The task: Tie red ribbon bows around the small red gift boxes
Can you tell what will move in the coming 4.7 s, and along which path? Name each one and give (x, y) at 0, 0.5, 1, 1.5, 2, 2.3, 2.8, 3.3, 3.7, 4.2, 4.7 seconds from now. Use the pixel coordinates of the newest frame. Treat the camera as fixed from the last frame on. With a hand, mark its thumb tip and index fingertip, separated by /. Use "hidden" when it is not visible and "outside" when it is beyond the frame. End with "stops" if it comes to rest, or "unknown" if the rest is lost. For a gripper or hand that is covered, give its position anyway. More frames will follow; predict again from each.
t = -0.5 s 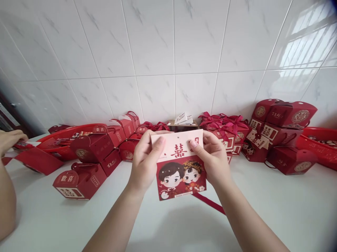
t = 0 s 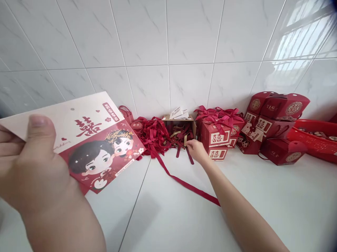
white-topped cartoon couple gift box: (178, 161) (181, 160) (182, 160) (188, 168) (188, 168) (188, 168) (186, 163) (203, 169) (197, 172) (200, 169) (206, 170)
short dark red handle strap: (190, 155) (190, 157) (190, 173) (226, 234) (212, 234) (201, 233) (226, 230) (182, 182) (175, 177) (176, 171) (184, 173)
right hand: (186, 142)/(185, 143) (180, 144)/(181, 144) (204, 164)/(200, 167) (226, 221)/(218, 240) (220, 226)/(212, 232) (219, 205)/(206, 212) (268, 199)/(238, 207) (204, 163)/(201, 167) (200, 160)/(194, 166) (197, 163)/(211, 153) (196, 165)/(212, 165)

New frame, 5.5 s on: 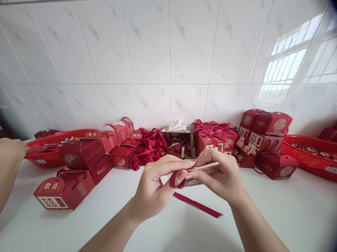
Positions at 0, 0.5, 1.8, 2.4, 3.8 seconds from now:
white-topped cartoon couple gift box: (197, 175) (196, 167) (189, 162) (183, 186) (186, 140)
short dark red handle strap: (176, 180) (180, 189) (173, 174) (173, 156) (154, 144)
left hand: (186, 174)/(198, 166) (184, 186)/(193, 179) (180, 168)/(176, 148) (170, 158)/(172, 154) (147, 145)/(143, 139)
right hand: (186, 174)/(200, 172) (191, 181)/(195, 172) (180, 171)/(185, 167) (176, 170)/(183, 168) (217, 146)/(217, 146)

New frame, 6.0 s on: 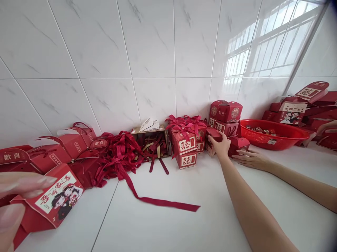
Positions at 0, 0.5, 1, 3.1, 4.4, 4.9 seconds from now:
red gift box with wedding couple picture: (55, 198) (55, 198) (55, 198) (120, 203) (115, 219) (124, 201)
short dark red handle strap: (164, 166) (164, 166) (164, 166) (164, 166) (178, 204) (177, 190)
long red satin ribbon: (155, 202) (155, 202) (164, 215) (167, 211) stops
right hand: (210, 136)/(219, 132) (211, 130)/(224, 122) (170, 225)/(173, 222) (151, 146)/(153, 146) (156, 218)/(145, 237) (170, 209)/(164, 216)

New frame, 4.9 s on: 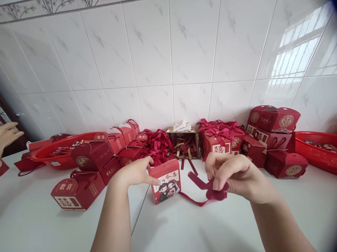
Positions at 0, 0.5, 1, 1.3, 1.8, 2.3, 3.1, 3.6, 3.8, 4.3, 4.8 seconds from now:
red gift box with wedding couple picture: (166, 181) (185, 154) (195, 161) (195, 162) (201, 165) (209, 161) (213, 170) (213, 169) (213, 169) (215, 168) (217, 164)
short dark red handle strap: (208, 188) (193, 162) (193, 166) (195, 165) (194, 154) (191, 151) (181, 185) (186, 182) (186, 180) (185, 179) (193, 176)
left hand: (160, 180)/(157, 165) (179, 146)/(177, 139) (191, 151)/(189, 141) (192, 152)/(196, 148) (203, 166)/(199, 150) (189, 158)/(188, 150) (180, 166)/(197, 166) (199, 177)/(216, 174) (199, 173)/(213, 171) (201, 176)/(213, 174) (197, 170)/(213, 171)
right hand: (220, 189)/(218, 190) (202, 156)/(203, 152) (200, 156)/(200, 153) (201, 155)/(201, 151) (205, 153)/(211, 154) (209, 151)/(221, 157) (209, 186)/(216, 187) (209, 183)/(216, 182) (209, 183)/(217, 181) (210, 182)/(219, 179) (211, 172)/(217, 157)

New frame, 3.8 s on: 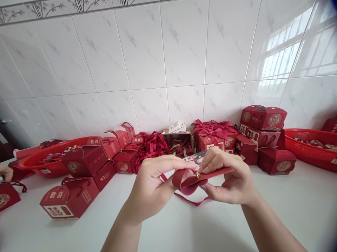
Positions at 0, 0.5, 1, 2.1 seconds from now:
red gift box with wedding couple picture: (203, 168) (204, 167) (206, 163) (198, 163)
short dark red handle strap: (182, 182) (181, 181) (188, 178) (184, 164)
left hand: (190, 173)/(202, 170) (191, 176)/(202, 173) (188, 170)/(202, 170) (182, 164)/(192, 157)
right hand: (200, 183)/(207, 180) (201, 181)/(208, 178) (202, 171)/(206, 156) (200, 163)/(201, 165)

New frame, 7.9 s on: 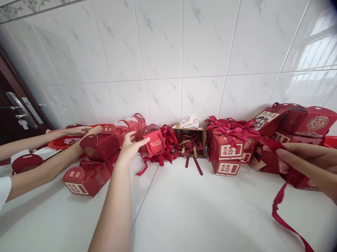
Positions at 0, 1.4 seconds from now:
small red gift box with gold emblem: (153, 143) (194, 188)
left hand: (146, 138)/(133, 132) (203, 177)/(204, 172)

